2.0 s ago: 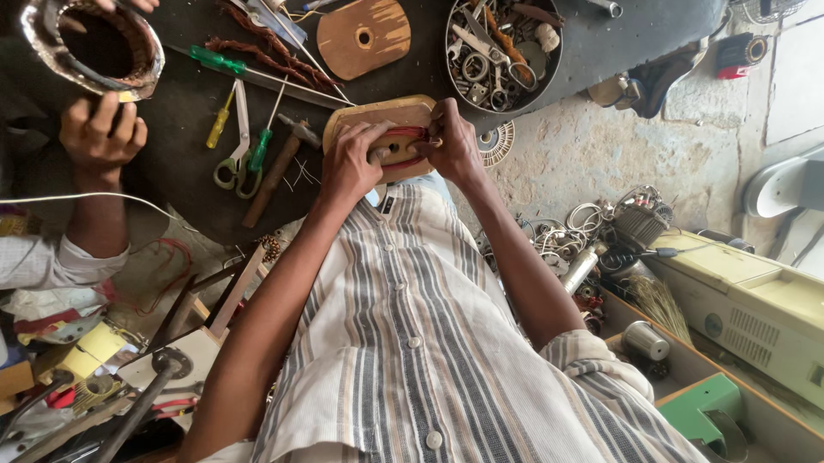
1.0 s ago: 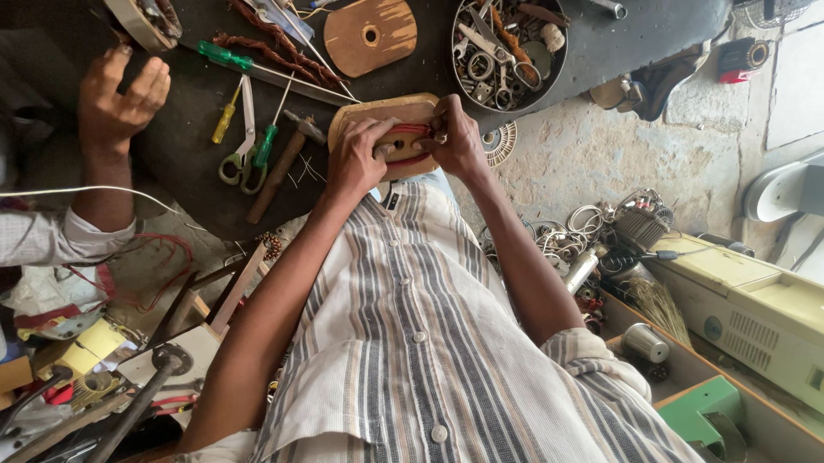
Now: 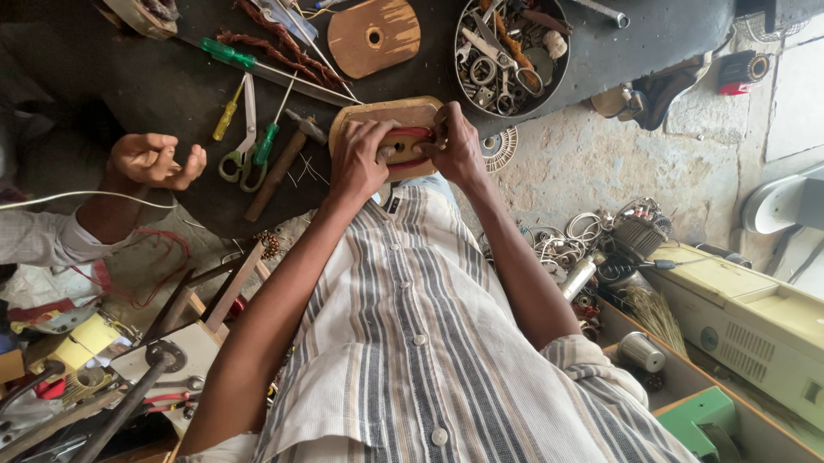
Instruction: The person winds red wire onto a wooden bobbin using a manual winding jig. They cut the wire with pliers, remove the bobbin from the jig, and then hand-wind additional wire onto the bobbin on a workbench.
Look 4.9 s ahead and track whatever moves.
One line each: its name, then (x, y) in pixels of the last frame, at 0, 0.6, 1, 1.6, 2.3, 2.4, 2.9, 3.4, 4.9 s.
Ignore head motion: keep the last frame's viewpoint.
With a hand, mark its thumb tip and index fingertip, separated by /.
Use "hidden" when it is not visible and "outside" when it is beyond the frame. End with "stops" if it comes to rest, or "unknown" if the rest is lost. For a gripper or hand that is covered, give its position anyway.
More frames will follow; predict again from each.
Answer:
right hand: (412, 146)/(441, 121) (417, 149)/(445, 130) (417, 149)/(443, 132) (419, 145)/(427, 125) (412, 147)/(438, 133) stops

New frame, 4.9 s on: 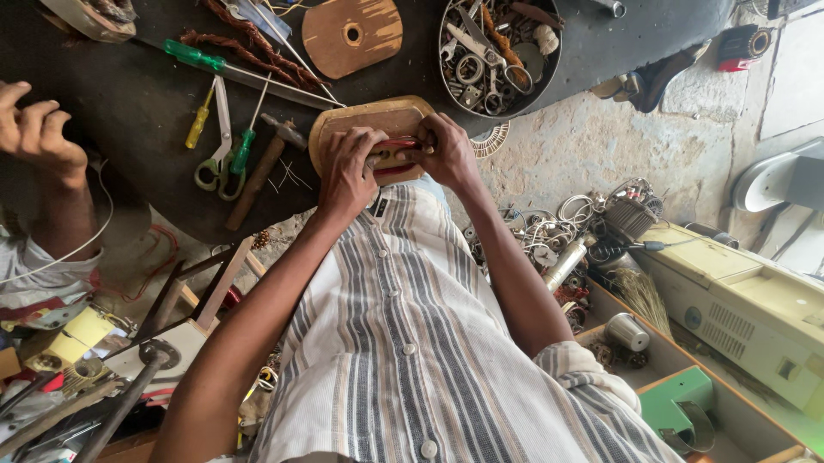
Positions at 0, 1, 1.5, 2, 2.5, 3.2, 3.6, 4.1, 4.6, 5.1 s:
left hand: (367, 162)/(382, 136) (371, 159)/(361, 134) (353, 157)/(344, 144) (350, 160)/(344, 147) (353, 157)/(342, 142) (355, 157)/(355, 133) (389, 153)/(385, 128) (382, 153)/(387, 132) stops
right hand: (399, 159)/(427, 141) (408, 154)/(404, 131) (404, 148)/(404, 129) (405, 147)/(409, 135) (396, 158)/(417, 135) (399, 154)/(416, 133) (404, 146)/(408, 131) (411, 145)/(411, 134) (408, 142)/(418, 136) (408, 142)/(421, 138)

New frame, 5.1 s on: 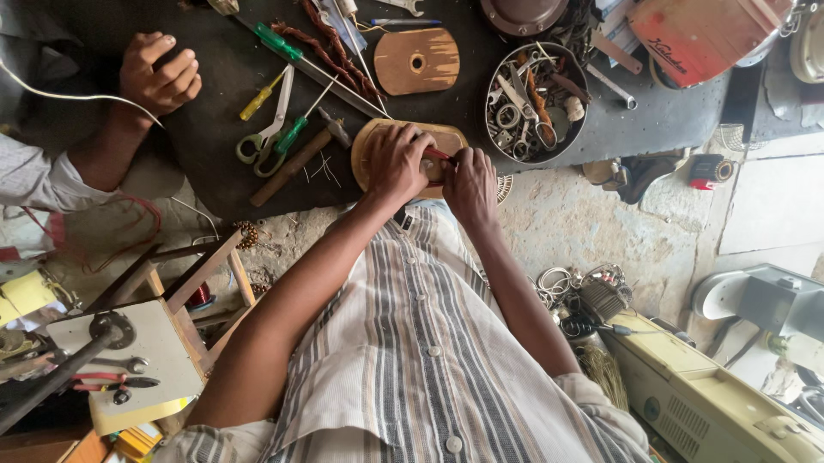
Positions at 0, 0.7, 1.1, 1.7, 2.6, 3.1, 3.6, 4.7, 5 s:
left hand: (420, 167)/(429, 148) (422, 164)/(428, 146) (433, 154)/(432, 138) (437, 147)/(436, 142) (428, 160)/(436, 146) (425, 155)/(425, 146) (427, 153)/(424, 142) (427, 153)/(419, 163) (432, 153)/(424, 155)
right hand: (446, 161)/(459, 160) (445, 161)/(455, 165) (450, 162)/(454, 165) (444, 169)/(455, 169) (449, 171)/(457, 169) (456, 172)/(462, 167) (458, 164)/(464, 162) (449, 162)/(452, 152) (336, 156)/(326, 148)

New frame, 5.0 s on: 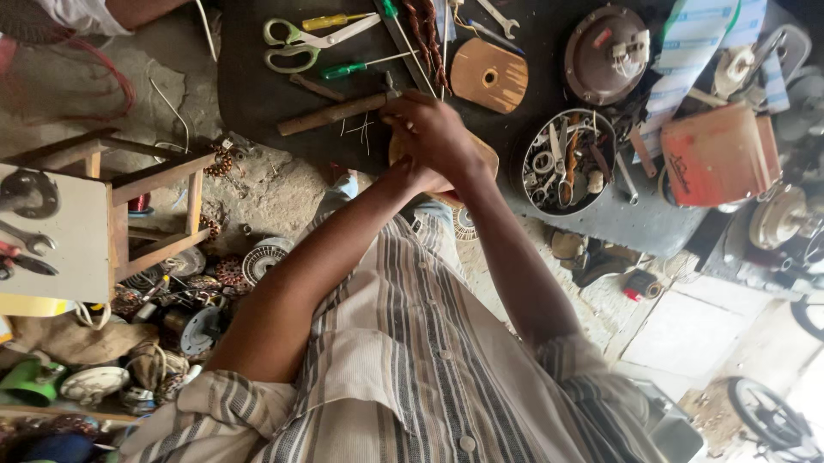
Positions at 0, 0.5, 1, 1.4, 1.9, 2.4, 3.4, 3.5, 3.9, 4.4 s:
left hand: (469, 166)/(459, 164) (471, 177)/(467, 161) (471, 165)/(464, 153) (481, 162)/(469, 161) (480, 165)/(473, 165) (477, 164)/(472, 161) (459, 166)/(468, 165) (454, 170)/(472, 161) (451, 169)/(471, 158) (466, 164)/(479, 156)
right hand: (392, 125)/(387, 113) (368, 136)/(370, 140) (397, 119)/(390, 101) (481, 197)/(483, 187) (469, 183)/(478, 183) (484, 178)/(493, 176) (485, 182)/(489, 167) (480, 184)/(491, 169) (474, 176)/(476, 170) (472, 179)/(478, 169)

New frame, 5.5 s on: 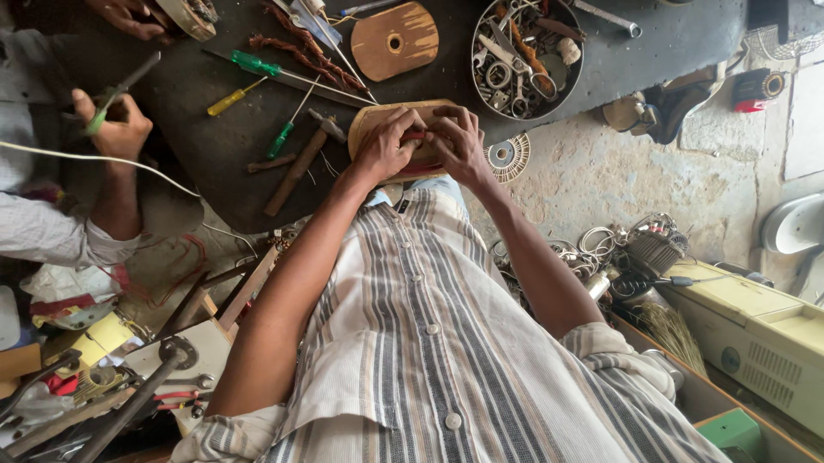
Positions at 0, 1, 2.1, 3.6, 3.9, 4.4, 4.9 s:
thick red wire coil: (418, 154) (407, 159) (435, 180) (437, 174) (443, 180) (449, 188) (452, 185)
small oval wooden core: (420, 152) (410, 152) (409, 141) (383, 36) (384, 34) (384, 34) hidden
large brown wooden plate: (409, 140) (409, 140) (409, 140) (409, 140) (409, 140) (397, 123) (387, 46)
left hand: (414, 143)/(417, 127) (419, 139)/(416, 137) (423, 195)/(432, 180) (414, 182)/(422, 166) (419, 206)/(440, 183) (425, 215)/(463, 184) (433, 208)/(445, 190)
right hand: (427, 138)/(430, 131) (431, 142)/(431, 136) (417, 162)/(407, 123) (403, 65)/(377, 15) (403, 150)/(389, 90) (404, 166)/(407, 72) (409, 87)/outside

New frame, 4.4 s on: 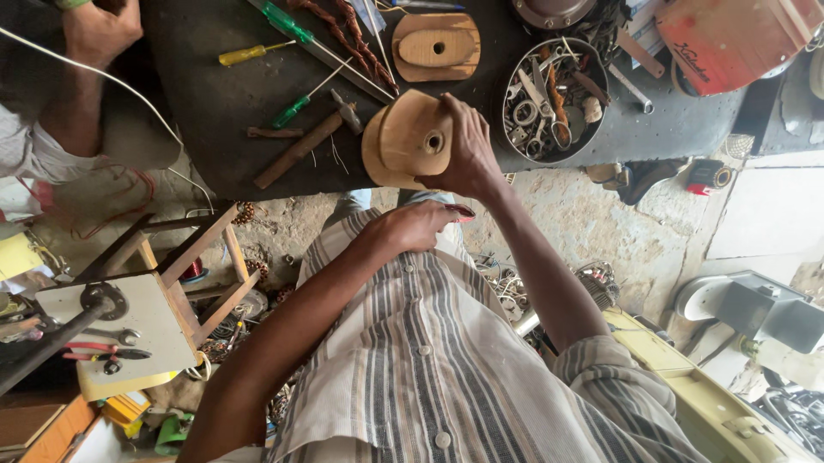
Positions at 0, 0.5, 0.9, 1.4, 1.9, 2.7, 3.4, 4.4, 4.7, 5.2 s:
thick red wire coil: (453, 212) (454, 208) (451, 200) (447, 194) (428, 182) (429, 174) stops
large brown wooden plate: (421, 135) (430, 55) (426, 47) (430, 48) (441, 49) stops
left hand: (424, 233)/(467, 212) (430, 226)/(445, 211) (430, 217)/(445, 201) (432, 204)/(440, 187) (422, 153)/(431, 147) (417, 148)/(432, 127) (402, 150)/(435, 131) (407, 150)/(438, 133) stops
right hand: (418, 181)/(450, 93) (442, 104)/outside (440, 92)/outside (434, 97)/outside (441, 160)/(447, 135) (454, 157)/(464, 140) (461, 161)/(468, 150) (462, 158)/(472, 145) (461, 156)/(471, 153) (454, 157)/(476, 147)

